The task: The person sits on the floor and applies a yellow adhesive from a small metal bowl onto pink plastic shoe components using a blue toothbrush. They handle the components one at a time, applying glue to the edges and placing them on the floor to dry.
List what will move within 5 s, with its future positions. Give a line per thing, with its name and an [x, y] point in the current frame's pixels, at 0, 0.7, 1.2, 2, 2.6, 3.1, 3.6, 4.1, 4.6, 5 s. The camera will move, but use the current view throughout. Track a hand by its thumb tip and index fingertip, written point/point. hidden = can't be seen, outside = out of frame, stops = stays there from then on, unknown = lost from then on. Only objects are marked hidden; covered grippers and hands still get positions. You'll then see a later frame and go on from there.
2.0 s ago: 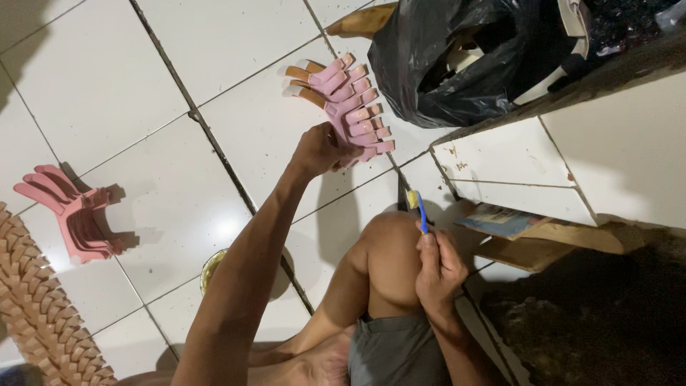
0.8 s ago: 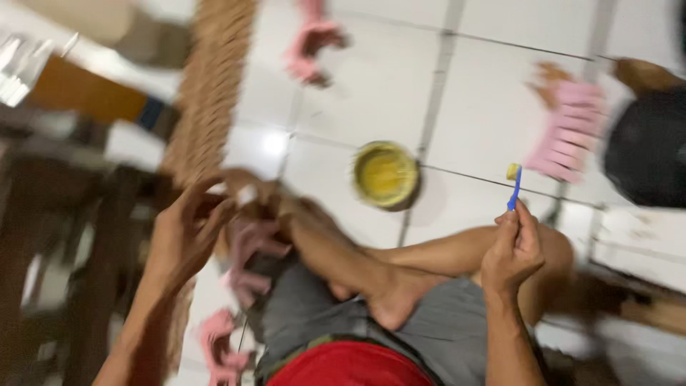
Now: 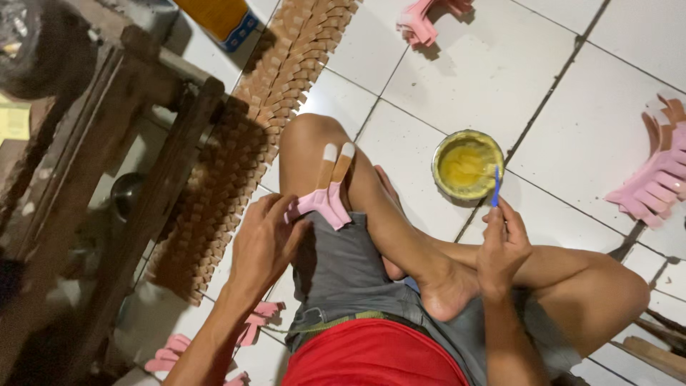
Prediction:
blue toothbrush: [496, 190] [500, 222] [461, 173] [523, 237] [548, 203] [526, 236] [543, 208] [524, 234] [515, 228] [522, 226]
pair of pink sandal straps: [316, 204] [414, 199] [355, 174] [447, 240] [440, 235] [444, 234] [438, 225] [430, 194] [421, 195] [428, 183]
left hand: [304, 218]/[295, 197] [407, 190]/[418, 196] [346, 170]/[347, 144] [461, 223]/[475, 194] [453, 216]/[466, 183] [458, 207]/[466, 173] [454, 194]/[454, 157] [457, 228]/[467, 223] [455, 231]/[465, 217] [456, 226]/[468, 211]
right hand: [495, 212]/[497, 198] [468, 234]/[466, 236] [473, 185]/[471, 176] [539, 268]/[544, 248] [554, 235]/[560, 211] [541, 253]/[539, 236] [550, 240]/[554, 220] [481, 248]/[487, 238] [501, 248]/[507, 226] [537, 252]/[538, 233]

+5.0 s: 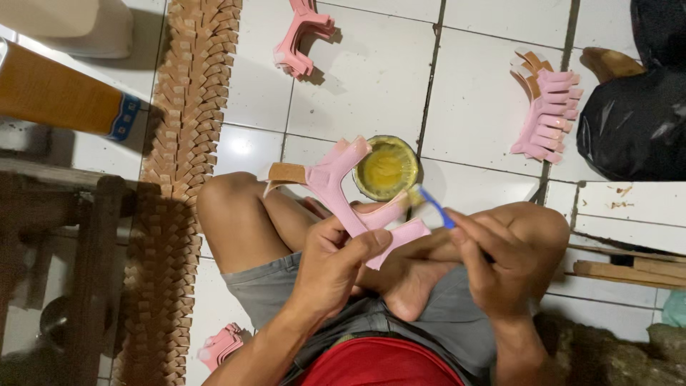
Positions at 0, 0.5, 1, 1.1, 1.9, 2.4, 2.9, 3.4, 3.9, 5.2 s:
blue toothbrush: [439, 212] [459, 214] [444, 209] [440, 228] [545, 202] [543, 220] [521, 226] [524, 218] [520, 196] [541, 221]
pair of pink sandal straps: [343, 206] [324, 198] [321, 197] [323, 198] [348, 188] [466, 126] [536, 94] [562, 120] [520, 131] [526, 103]
left hand: [383, 235]/[391, 215] [368, 224]/[375, 190] [368, 222]/[375, 189] [371, 221]/[378, 188] [378, 221]/[384, 196] [439, 173]/[440, 132] [494, 133]/[502, 105] [521, 161]/[517, 157] [494, 152]/[497, 159] [488, 112]/[488, 105]
right hand: [460, 231]/[454, 214] [475, 230]/[471, 213] [462, 233]/[457, 215] [460, 239]/[455, 221] [546, 223]/[539, 210] [538, 238]/[541, 228] [520, 246]/[518, 237] [509, 212]/[506, 208] [493, 190]/[492, 189] [524, 219]/[521, 211]

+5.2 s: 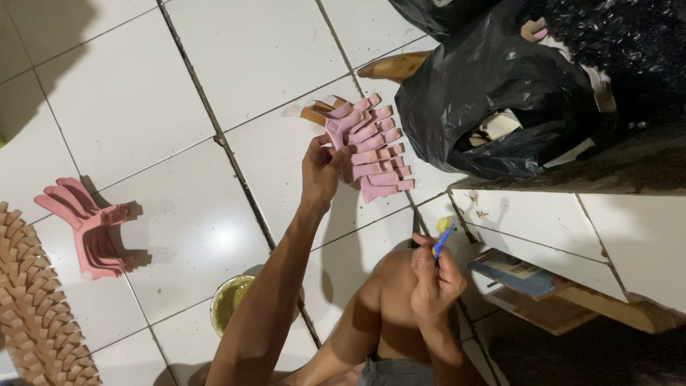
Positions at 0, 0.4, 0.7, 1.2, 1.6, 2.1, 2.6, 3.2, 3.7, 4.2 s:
blue toothbrush: [442, 240] [439, 241] [442, 233] [433, 209] [451, 185] [453, 179] [434, 185] [446, 172] [436, 192] [383, 223]
stack of pink sandal straps: [88, 231] [88, 231] [88, 231] [88, 231] [120, 216] [133, 212] outside outside outside outside
left hand: [343, 148]/[340, 141] [345, 147]/[332, 142] [335, 160]/[320, 152] [194, 225]/[186, 217] [138, 209]/[128, 205] [182, 191]/[166, 210] [212, 360]/[206, 345] outside outside outside
right hand: [424, 250]/[419, 238] [421, 250]/[417, 238] [427, 246]/[420, 235] [426, 224]/[421, 211] [438, 203]/[435, 208] [442, 195]/[448, 214] [429, 200]/[434, 210] [438, 194]/[439, 207] [425, 202]/[425, 202] [376, 238]/[373, 231]

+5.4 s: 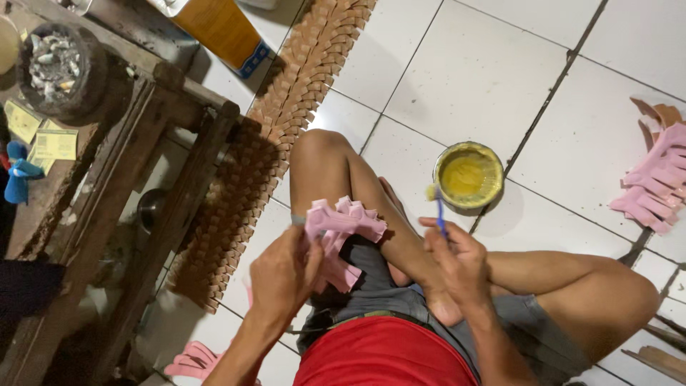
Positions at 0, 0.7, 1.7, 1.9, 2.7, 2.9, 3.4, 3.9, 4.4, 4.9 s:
blue toothbrush: [439, 214] [485, 242] [533, 216] [672, 241] [525, 238] [529, 202] [523, 247] [548, 210] [519, 237] [525, 223]
stack of pink sandal straps: [334, 238] [315, 244] stops
pair of pink sandal straps: hidden [403, 212] [355, 193] [400, 224] [422, 259] [424, 257] [438, 241] [437, 237] [425, 201] [417, 183]
left hand: [320, 241]/[305, 234] [395, 183]/[424, 165] [354, 162]/[369, 142] [413, 196]/[425, 171] [451, 226]/[469, 204] [452, 224]/[473, 200] [456, 202]/[469, 172] [457, 196]/[472, 163] [462, 239]/[462, 243] [452, 224]/[468, 202]
right hand: [430, 233]/[423, 220] [453, 246]/[454, 246] [542, 248]/[543, 226] [663, 269]/[670, 254] [537, 257]/[538, 232] [538, 239]/[544, 215] [533, 261]/[536, 241] [541, 239]/[543, 217] [506, 261]/[512, 235] [533, 250]/[537, 224]

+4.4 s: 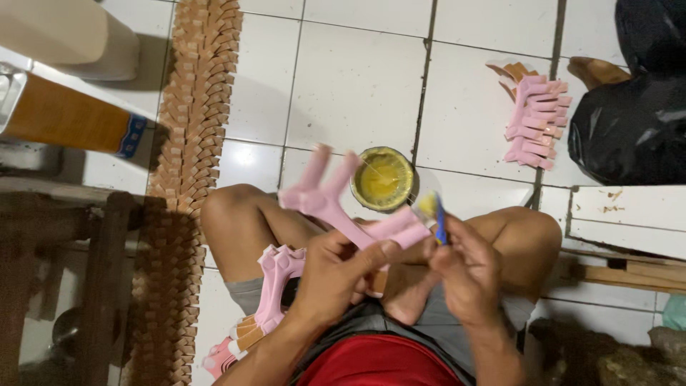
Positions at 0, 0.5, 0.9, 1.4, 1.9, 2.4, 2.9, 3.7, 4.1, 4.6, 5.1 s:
blue toothbrush: [439, 221] [435, 212] [453, 209] [433, 234] [433, 233] [514, 202] [528, 222] [512, 226] [515, 224] [496, 195] [393, 180]
stack of pink sandal straps: [272, 289] [272, 289] [272, 289] [272, 289] [272, 289] [272, 289] [272, 289] [272, 289] [272, 289] [272, 289] [302, 275]
pair of pink sandal straps: [348, 220] [329, 212] [326, 210] [324, 213] [325, 213] [321, 211] [360, 138] [433, 88] [438, 86] [451, 86] [451, 86]
left hand: [389, 247]/[393, 247] [374, 239]/[382, 211] [374, 242]/[379, 211] [373, 236]/[379, 201] [370, 234]/[371, 199] [365, 235]/[365, 205] [356, 158]/[368, 158] [418, 98]/[410, 94] [421, 102]/[415, 92] [302, 197]/[295, 171] [299, 289]/[279, 274]
right hand: [436, 247]/[434, 221] [451, 233]/[444, 211] [465, 224]/[459, 202] [455, 253]/[450, 232] [454, 250]/[452, 230] [528, 218]/[516, 217] [531, 240]/[534, 230] [517, 244]/[520, 234] [519, 242]/[522, 232] [499, 215]/[501, 202] [405, 197]/[403, 185]

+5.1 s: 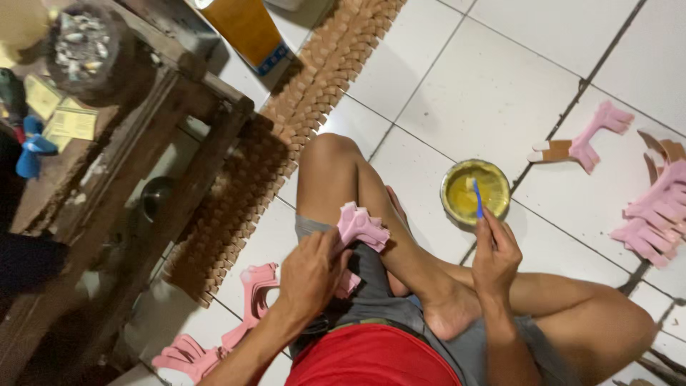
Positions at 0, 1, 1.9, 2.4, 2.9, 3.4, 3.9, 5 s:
blue toothbrush: [478, 202] [513, 267] [478, 209] [581, 254] [528, 250] [526, 289] [513, 245] [516, 248]
stack of pink sandal straps: [354, 244] [370, 235] stops
pair of pink sandal straps: hidden [431, 214] [380, 204] [392, 218] [441, 240] [440, 228] [440, 253] [453, 252]
left hand: [348, 254]/[337, 233] [421, 180]/[441, 197] [370, 169]/[377, 176] [391, 184]/[394, 170] [449, 208]/[459, 201] [450, 190]/[460, 182] [453, 230]/[473, 217] [468, 214]/[486, 195]
right hand: [483, 222]/[485, 210] [474, 263]/[483, 252] [488, 225]/[487, 213] [582, 285]/[589, 265] [504, 269]/[488, 251] [505, 288]/[508, 272] [519, 276]/[521, 249] [526, 279]/[532, 256]

